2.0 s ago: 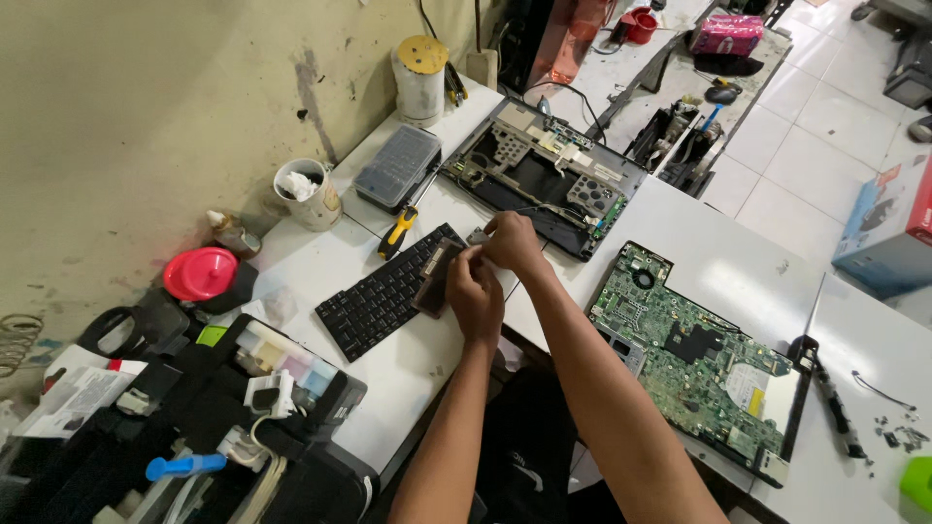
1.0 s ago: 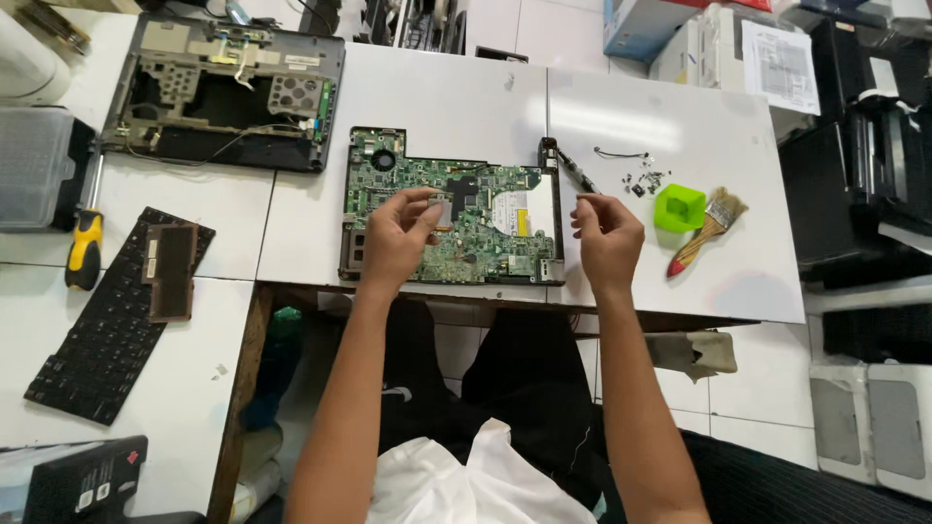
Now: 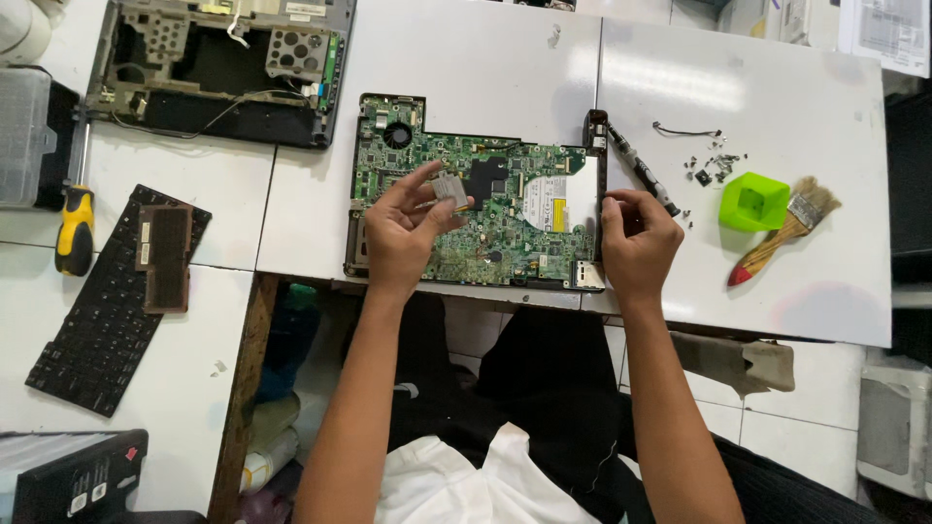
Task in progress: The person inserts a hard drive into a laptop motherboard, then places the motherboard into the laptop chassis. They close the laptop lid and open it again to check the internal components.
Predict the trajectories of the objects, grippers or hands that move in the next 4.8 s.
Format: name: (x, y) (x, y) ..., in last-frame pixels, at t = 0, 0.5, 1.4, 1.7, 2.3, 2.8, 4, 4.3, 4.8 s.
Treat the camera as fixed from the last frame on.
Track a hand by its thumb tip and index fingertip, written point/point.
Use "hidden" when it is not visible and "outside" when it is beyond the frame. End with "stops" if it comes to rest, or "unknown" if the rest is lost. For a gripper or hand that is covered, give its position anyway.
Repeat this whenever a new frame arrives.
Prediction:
small silver wireless card: (451, 192) (452, 195) (443, 191) (422, 195) (337, 186) (364, 169) (526, 202) (523, 206) (533, 208)
left hand: (453, 204)/(437, 164) (456, 203)/(444, 170) (447, 198)/(431, 188) (427, 195)/(401, 194) (340, 186)/(322, 173) (368, 173)/(360, 135) (526, 206)/(524, 173) (526, 210)/(521, 181) (534, 221)/(526, 181)

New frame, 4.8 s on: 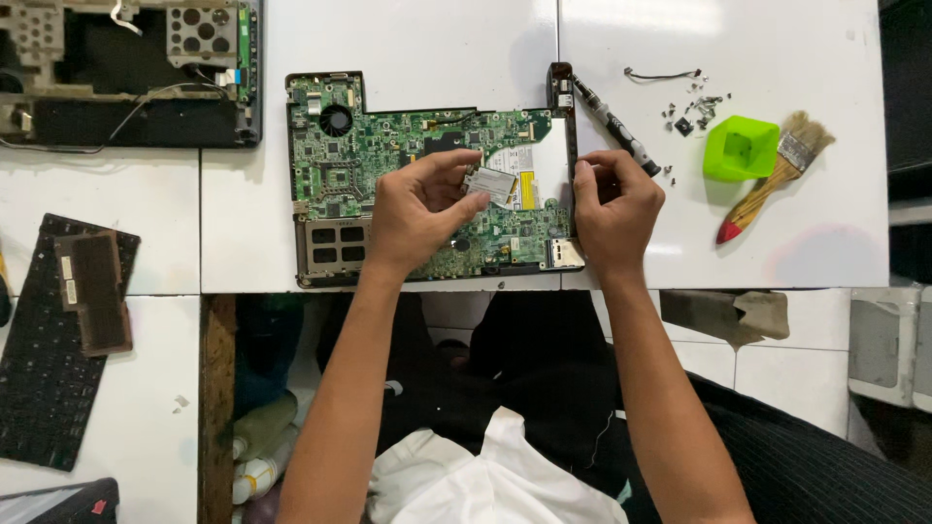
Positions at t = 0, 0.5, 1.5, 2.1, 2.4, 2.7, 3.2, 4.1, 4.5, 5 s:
small silver wireless card: (491, 185) (513, 242) (527, 253) (524, 251) (440, 171) (421, 162) (495, 135) (512, 139) (441, 164) (449, 163)
left hand: (494, 200)/(479, 155) (504, 256)/(504, 221) (524, 264)/(522, 236) (521, 261)/(520, 227) (443, 184)/(431, 172) (418, 161)/(410, 160) (498, 153)/(496, 113) (520, 153)/(509, 121) (451, 178)/(437, 145) (465, 181)/(448, 150)

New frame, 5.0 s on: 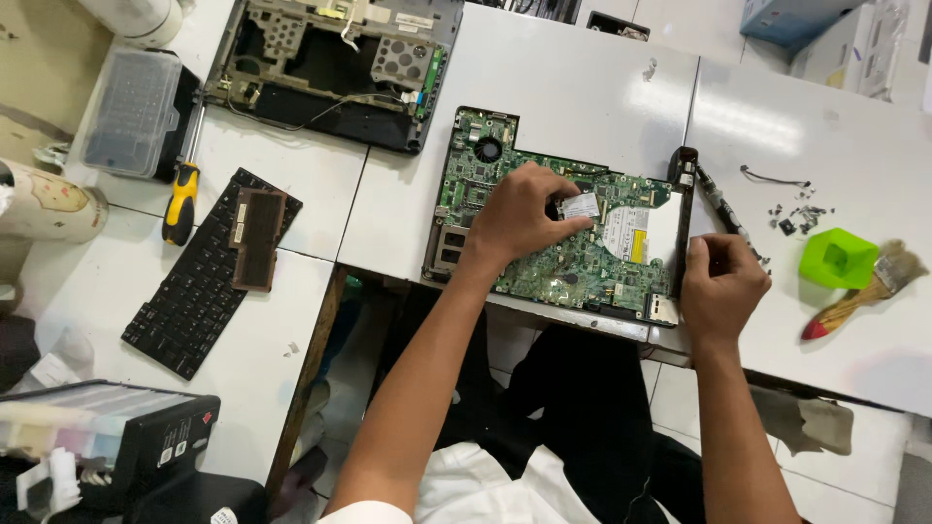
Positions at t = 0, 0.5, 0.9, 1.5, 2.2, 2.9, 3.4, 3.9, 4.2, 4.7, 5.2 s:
small silver wireless card: (578, 207) (583, 198) (582, 183) (550, 142) (539, 157) (561, 189) (573, 195) (561, 198) (552, 194) stops
left hand: (590, 225)/(579, 196) (593, 211)/(575, 191) (593, 198)/(580, 178) (550, 156)/(550, 139) (547, 158)/(546, 151) (557, 199)/(558, 186) (563, 201)/(560, 193) (560, 198)/(562, 191) (555, 193)/(560, 186) (556, 196)/(561, 192) (559, 188)/(561, 177)
right hand: (701, 240)/(697, 245) (694, 245)/(692, 246) (699, 255)/(697, 256) (697, 254)/(696, 255) (698, 255)/(695, 258) (693, 258)/(694, 257) (693, 263)/(689, 260) stops

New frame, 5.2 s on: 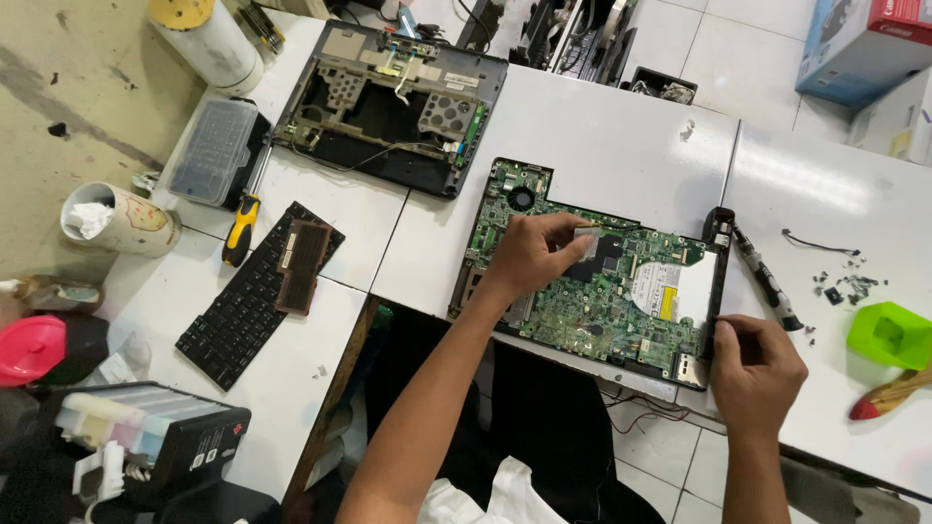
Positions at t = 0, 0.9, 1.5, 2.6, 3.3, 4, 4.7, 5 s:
small silver wireless card: (585, 240) (579, 236) (585, 238) (555, 289) (552, 291) (562, 288) (592, 321) (591, 325)
left hand: (590, 240)/(593, 228) (582, 247)/(593, 201) (592, 250)/(588, 201) (554, 298)/(557, 275) (542, 305)/(554, 268) (548, 297)/(566, 275) (579, 328)/(589, 301) (576, 328)/(602, 306)

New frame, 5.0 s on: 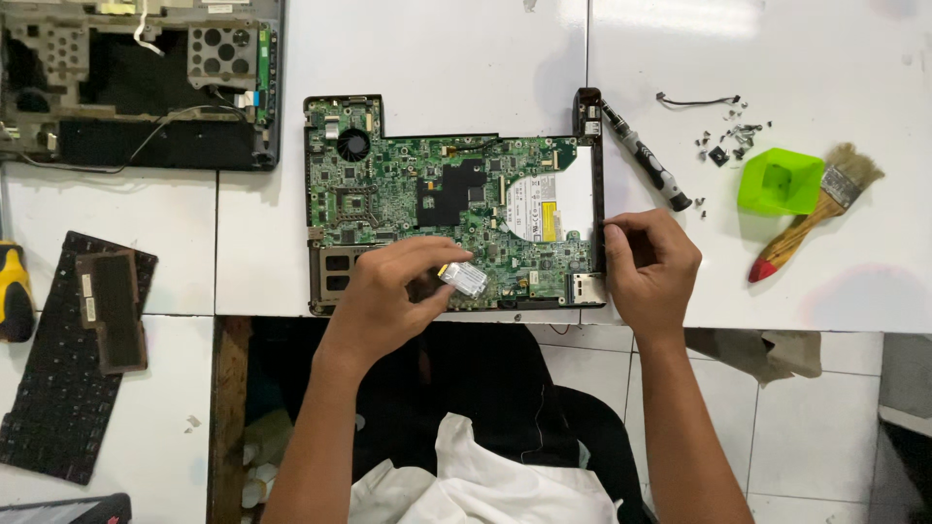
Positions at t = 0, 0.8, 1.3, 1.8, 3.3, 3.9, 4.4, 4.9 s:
small silver wireless card: (463, 278) (455, 277) (468, 279) (376, 248) (380, 246) (381, 233) stops
left hand: (450, 286)/(467, 254) (437, 281)/(476, 248) (468, 281)/(482, 248) (378, 253)/(361, 223) (390, 257)/(387, 229) (391, 241)/(386, 217) stops

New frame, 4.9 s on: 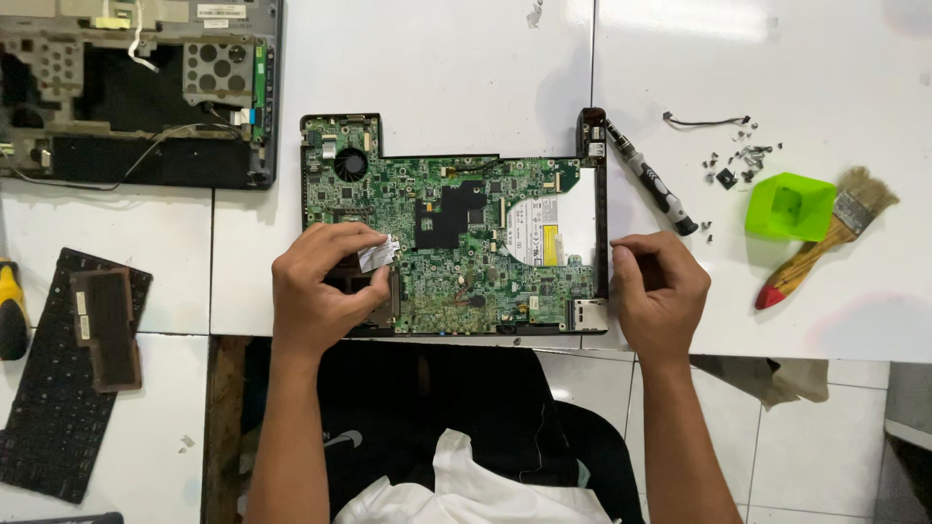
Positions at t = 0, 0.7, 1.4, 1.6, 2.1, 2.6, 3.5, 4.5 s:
small silver wireless card: (379, 255) (364, 250) (328, 231) (327, 226) (325, 223) (318, 219) (298, 209) (274, 176)
left hand: (387, 261)/(385, 242) (375, 257)/(370, 236) (335, 241)/(332, 218) (329, 239)/(330, 215) (326, 237)/(323, 210) (319, 236)/(316, 208) (304, 226)/(288, 200) (286, 191)/(265, 162)

